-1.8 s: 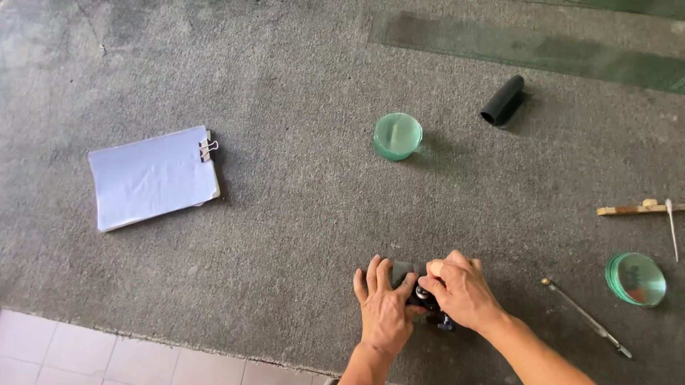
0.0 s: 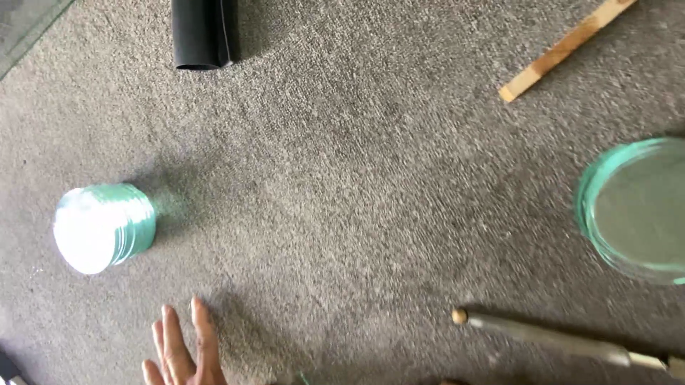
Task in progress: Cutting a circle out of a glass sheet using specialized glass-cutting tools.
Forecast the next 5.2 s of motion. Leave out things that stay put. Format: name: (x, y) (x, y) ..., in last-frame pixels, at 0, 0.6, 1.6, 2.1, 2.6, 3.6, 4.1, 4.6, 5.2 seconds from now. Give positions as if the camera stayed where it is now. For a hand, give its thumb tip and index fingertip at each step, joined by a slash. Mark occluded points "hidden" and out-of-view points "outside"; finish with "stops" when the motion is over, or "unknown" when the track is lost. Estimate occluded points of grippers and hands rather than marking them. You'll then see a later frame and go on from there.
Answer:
black circle cutter with orange knob: hidden outside outside (270, 364) (306, 292) (346, 344) (341, 351) outside outside
left hand: (262, 361)/(196, 306) (282, 380)/(193, 289) outside unknown
right hand: (406, 377)/(408, 374) outside outside outside (241, 365)/(220, 314) outside/(361, 372) outside outside outside

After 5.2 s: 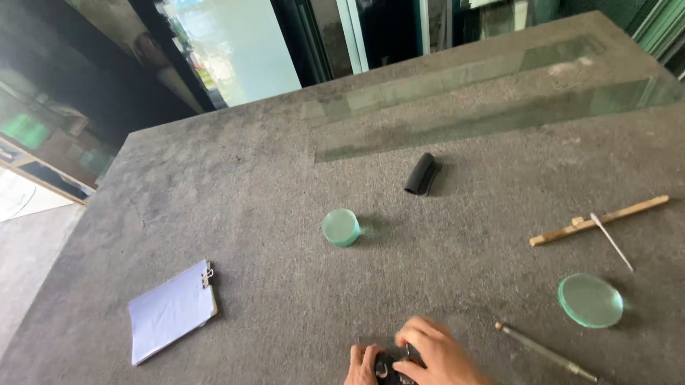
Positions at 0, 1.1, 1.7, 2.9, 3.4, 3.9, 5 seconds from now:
black circle cutter with orange knob: (396, 367) (394, 262) stops
small clear glass piece: hidden (398, 364) (398, 364) (349, 384) outside outside outside
pen-style glass cutter with brass tip: (546, 352) outside (441, 381) outside outside outside (538, 362)
left hand: (383, 365)/(381, 347) (313, 336)/(286, 322) (305, 344)/(275, 329) (332, 380)/(331, 381) outside outside outside
right hand: (402, 360)/(409, 341) outside outside outside outside outside outside

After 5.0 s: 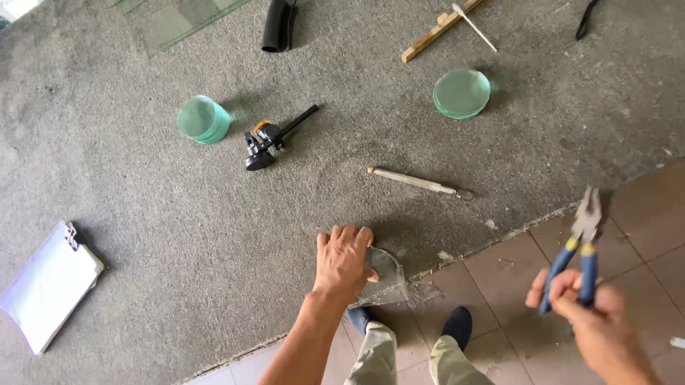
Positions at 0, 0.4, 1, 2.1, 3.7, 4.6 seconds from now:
small clear glass piece: (375, 276) (380, 280) (380, 277) (383, 287) (357, 272) (377, 273)
blue-handled pliers: (576, 255) (447, 346) (445, 330) (456, 322) (456, 353) (439, 326)
left hand: (374, 276)/(366, 236) (379, 282)/(358, 224) (384, 282)/(363, 223) (385, 290)/(397, 240) (356, 268)/(332, 248) (383, 281)/(366, 222)
right hand: (551, 294)/(552, 293) (473, 368)/(457, 354) (462, 359)/(454, 353) (488, 338)/(476, 334) outside (459, 351)/(452, 345)

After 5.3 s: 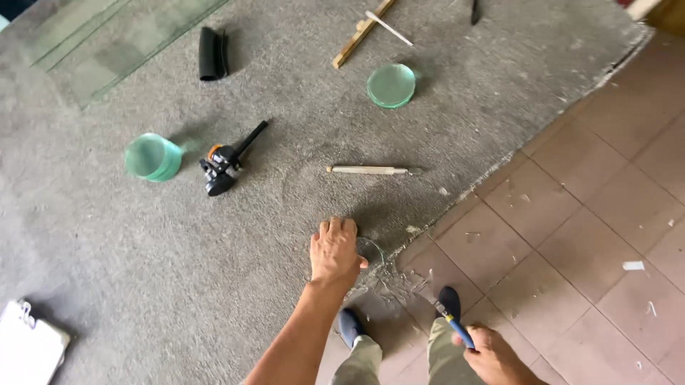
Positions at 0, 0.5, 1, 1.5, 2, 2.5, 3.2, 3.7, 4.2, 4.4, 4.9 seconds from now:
small clear glass piece: (361, 260) (348, 275) (353, 271) (349, 266) (354, 272) (355, 272) (355, 270) (357, 269) (357, 267) (354, 267) (349, 261)
blue-handled pliers: (452, 321) (405, 353) (405, 332) (418, 339) (393, 347) (375, 355) (374, 351) (375, 349) (403, 349) (423, 348) (423, 355)
left hand: (367, 266)/(351, 230) (343, 272)/(316, 253) (353, 275)/(316, 246) (351, 268)/(320, 243) (353, 273)/(321, 249) (354, 274)/(323, 250) (356, 273)/(325, 253) (356, 272)/(325, 250) (355, 268)/(328, 250) (351, 264)/(337, 255) (359, 253)/(375, 224)
right hand: (472, 349)/(463, 344) outside/(403, 363) (419, 359)/(412, 352) (428, 365)/(419, 348) (400, 379)/(390, 361) outside/(371, 371) (375, 379)/(369, 364) (373, 373)/(371, 366) (407, 379)/(403, 356) (431, 382)/(422, 361) outside/(421, 363)

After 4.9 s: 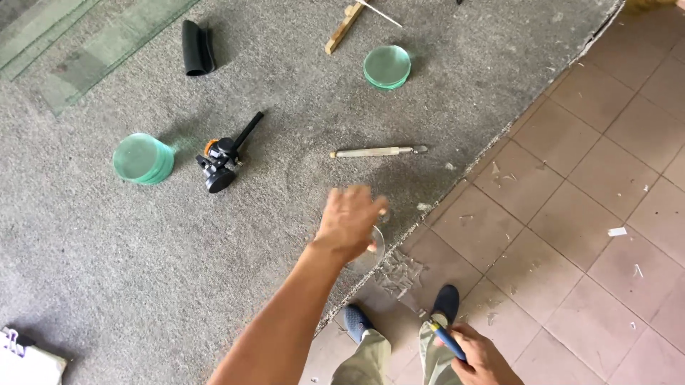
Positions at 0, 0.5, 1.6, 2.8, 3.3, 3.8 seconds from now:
small clear glass piece: (362, 246) (361, 250) (363, 252) (347, 253) (351, 249) (333, 192)
blue-handled pliers: (439, 330) (411, 313) (408, 318) hidden hidden (502, 184)
left hand: (370, 236)/(381, 206) (360, 247)/(326, 222) (361, 247)/(327, 220) (311, 226)/(306, 227) (355, 264)/(349, 217) (356, 202)/(311, 157)
right hand: (459, 356)/(439, 338) (423, 340)/(412, 326) (416, 339)/(415, 335) unknown

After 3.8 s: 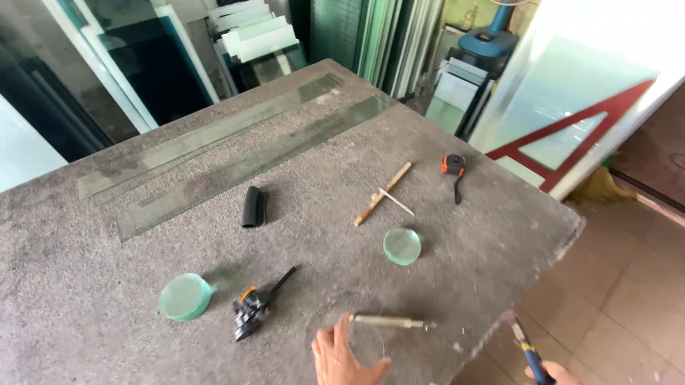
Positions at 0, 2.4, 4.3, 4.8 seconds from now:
small clear glass piece: (362, 348) (166, 285) (195, 230) (195, 230)
left hand: (383, 362)/(344, 309) (197, 316)/(152, 281) unknown
right hand: (528, 371)/(525, 358) (422, 232)/(424, 234) unknown

